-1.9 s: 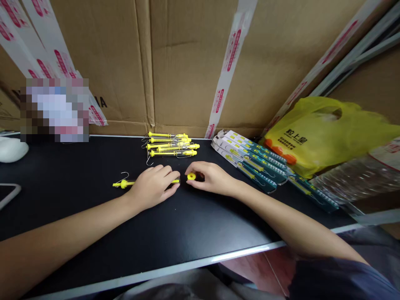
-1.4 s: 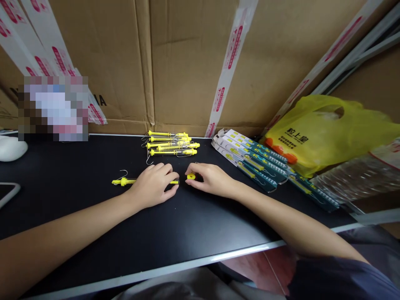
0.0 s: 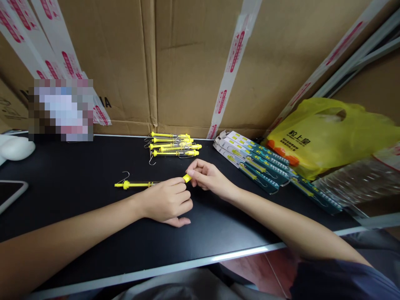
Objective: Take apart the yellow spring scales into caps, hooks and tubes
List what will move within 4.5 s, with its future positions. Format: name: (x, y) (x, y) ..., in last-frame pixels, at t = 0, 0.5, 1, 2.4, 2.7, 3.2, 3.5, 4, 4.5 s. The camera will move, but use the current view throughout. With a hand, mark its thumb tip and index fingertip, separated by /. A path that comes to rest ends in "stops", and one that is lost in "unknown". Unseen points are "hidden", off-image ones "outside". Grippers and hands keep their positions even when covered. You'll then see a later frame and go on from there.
yellow end cap with wire loop: (187, 178) (187, 176) (188, 175) (189, 176) (187, 179) (198, 172) (205, 171) (202, 165) (202, 165)
left hand: (191, 219)/(183, 205) (190, 218)/(182, 205) (185, 182)/(181, 179) (182, 186)/(179, 184) (189, 192)/(182, 182) (181, 185)/(185, 181) (182, 188)/(187, 183) (175, 187)/(181, 179) (177, 187)/(178, 183)
right hand: (187, 171)/(189, 175) (187, 170)/(191, 172) (188, 175)/(191, 172) (188, 180)/(191, 174) (187, 181)/(190, 177) (196, 178)/(197, 173) (204, 176)/(203, 171) (198, 170)/(198, 161) (189, 190)/(183, 182)

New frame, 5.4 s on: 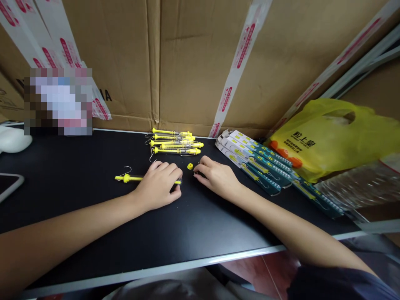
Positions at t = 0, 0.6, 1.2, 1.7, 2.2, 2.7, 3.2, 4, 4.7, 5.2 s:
yellow spring scale body with plunger rod: (135, 178) (148, 182) (174, 169) (175, 168) (169, 171) (171, 170) (175, 173) (174, 182) (175, 179) (174, 177)
clear plastic scale tube: hidden (176, 180) (186, 164) (187, 163) (191, 161) (208, 151) (221, 148) (219, 154) stops
flat yellow adjusting screw: (177, 182) (185, 180) (192, 163) (189, 163) (195, 161) (201, 157) (199, 170) (199, 190) (198, 187) (191, 181)
left hand: (176, 184)/(178, 181) (182, 184)/(183, 177) (177, 173)/(180, 167) (177, 172)/(179, 162) (178, 175)/(177, 166) (176, 174)/(176, 169) (176, 172)/(176, 171) (180, 187)/(179, 184) (181, 183)/(180, 180) (177, 181)/(177, 178)
right hand: (196, 175)/(196, 172) (189, 185)/(189, 179) (201, 159)/(202, 165) (203, 159)/(204, 163) (209, 153)/(209, 158) (221, 142)/(221, 147) (237, 133)/(234, 139) (218, 157)/(219, 153) (194, 180)/(195, 173) (193, 183)/(194, 184)

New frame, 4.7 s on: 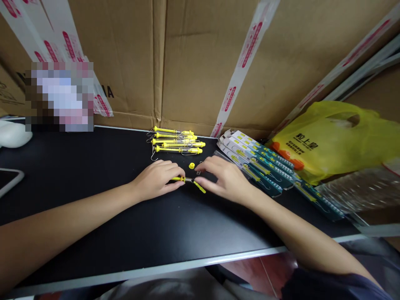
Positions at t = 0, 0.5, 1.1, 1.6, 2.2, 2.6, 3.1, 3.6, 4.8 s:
flat yellow adjusting screw: (200, 187) (193, 181) (196, 179) (189, 180) (188, 178) (188, 181) (190, 183) (198, 166) hidden
right hand: (197, 180)/(197, 173) (196, 183)/(196, 183) (194, 183)/(193, 179) (191, 187)/(190, 186) (193, 183)/(190, 181) (194, 183)/(192, 187) (192, 182)/(192, 191) (202, 169)/(199, 173) (190, 182)/(189, 180)

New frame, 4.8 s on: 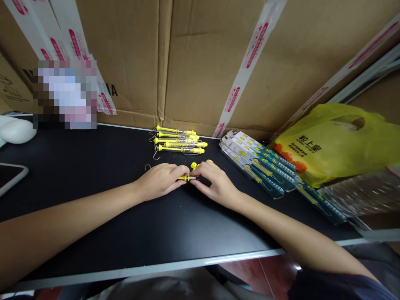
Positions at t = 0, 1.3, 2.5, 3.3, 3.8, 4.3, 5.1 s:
yellow spring scale body with plunger rod: (181, 178) (179, 173) (188, 178) (186, 181) (188, 181) (189, 183) (191, 187)
metal wire hook: (148, 167) (172, 153) hidden (195, 186) (191, 175) (195, 175) (202, 174)
left hand: (184, 181)/(184, 177) (183, 168)/(185, 176) (186, 181)/(186, 183) (188, 185)/(184, 188) (187, 184)/(183, 188) (187, 185)/(184, 187) (189, 190)/(186, 188)
right hand: (192, 181)/(191, 179) (190, 203)/(186, 196) (193, 186)/(192, 185) (196, 188)/(190, 179) (193, 185)/(196, 176) (192, 185)/(198, 194) (194, 180)/(196, 196)

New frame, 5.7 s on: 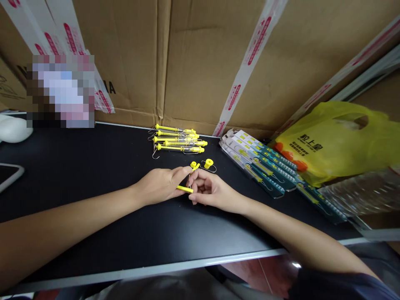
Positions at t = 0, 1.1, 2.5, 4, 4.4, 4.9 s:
metal wire hook: (190, 181) (190, 181) (198, 178) (197, 181) (199, 177) (200, 178)
left hand: (189, 190)/(190, 172) (191, 196)/(191, 175) (189, 188)/(187, 184) (184, 188)/(195, 175) stops
right hand: (189, 200)/(192, 187) (194, 184)/(192, 190) (203, 170)/(205, 180) (189, 189)/(197, 211) (189, 192)/(199, 210) (189, 188)/(202, 211)

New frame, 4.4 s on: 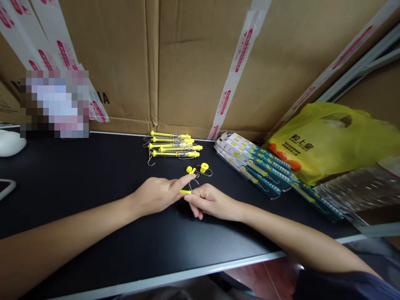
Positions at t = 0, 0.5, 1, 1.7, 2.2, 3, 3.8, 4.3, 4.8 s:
yellow spring scale body with plunger rod: (185, 192) (186, 192) (187, 193) (188, 192) (190, 191) (184, 170) (182, 183) (188, 184) (188, 188)
metal wire hook: (193, 183) (193, 184) (194, 185) (195, 184) (195, 183) (196, 188) (195, 176) (187, 177) (187, 177)
left hand: (182, 192)/(192, 177) (182, 192)/(192, 179) (183, 192)/(175, 196) (179, 193)/(174, 195) (180, 195)/(176, 197) (174, 172)/(167, 175) (179, 188)/(174, 189) (181, 188)/(183, 187) (181, 193)/(182, 189)
right hand: (184, 199)/(195, 217) (184, 195)/(198, 218) (183, 200)/(197, 217) (186, 200)/(199, 216) (189, 197)/(203, 215) (187, 211)/(205, 223) (194, 183)/(201, 185) (194, 181)/(204, 184) (189, 193)/(191, 193)

